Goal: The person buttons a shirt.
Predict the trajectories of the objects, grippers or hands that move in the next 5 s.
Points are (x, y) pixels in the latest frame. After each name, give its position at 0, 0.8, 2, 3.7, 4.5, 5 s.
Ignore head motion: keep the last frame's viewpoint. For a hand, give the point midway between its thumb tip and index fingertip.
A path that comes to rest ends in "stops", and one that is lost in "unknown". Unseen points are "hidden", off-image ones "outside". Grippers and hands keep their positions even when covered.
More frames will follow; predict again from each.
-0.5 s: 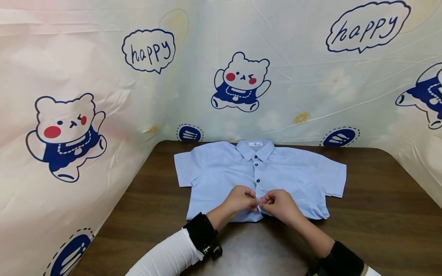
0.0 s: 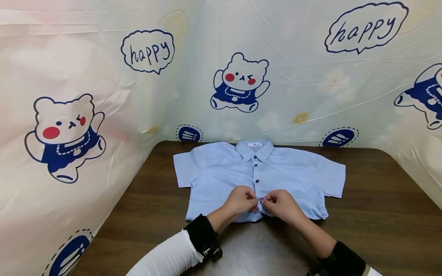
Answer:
light blue short-sleeved shirt: (259, 182) (259, 183) (259, 189) (258, 195) stops
left hand: (251, 203) (249, 205) (188, 217) (202, 159) (246, 167) (249, 167)
right hand: (256, 204) (255, 207) (310, 217) (290, 156) (259, 166) (253, 167)

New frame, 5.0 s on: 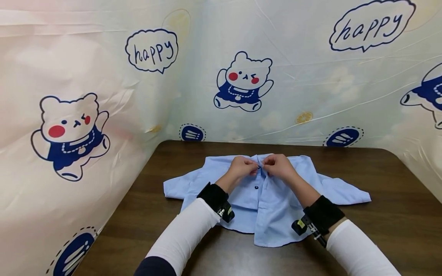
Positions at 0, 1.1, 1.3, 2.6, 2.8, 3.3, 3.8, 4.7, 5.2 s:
left hand: (252, 166) (252, 169) (252, 170) (250, 194) (251, 193) stops
right hand: (256, 166) (255, 173) (256, 172) (260, 195) (259, 192) stops

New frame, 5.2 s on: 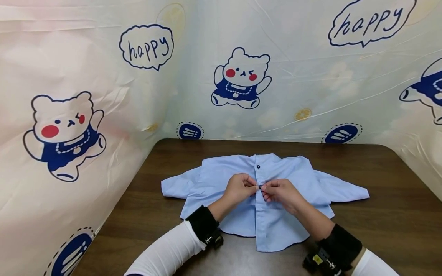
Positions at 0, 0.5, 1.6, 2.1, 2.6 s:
light blue short-sleeved shirt: (260, 198) (259, 198) (258, 164) (263, 183) (262, 188)
left hand: (251, 188) (211, 158) (190, 140) (189, 213) unknown

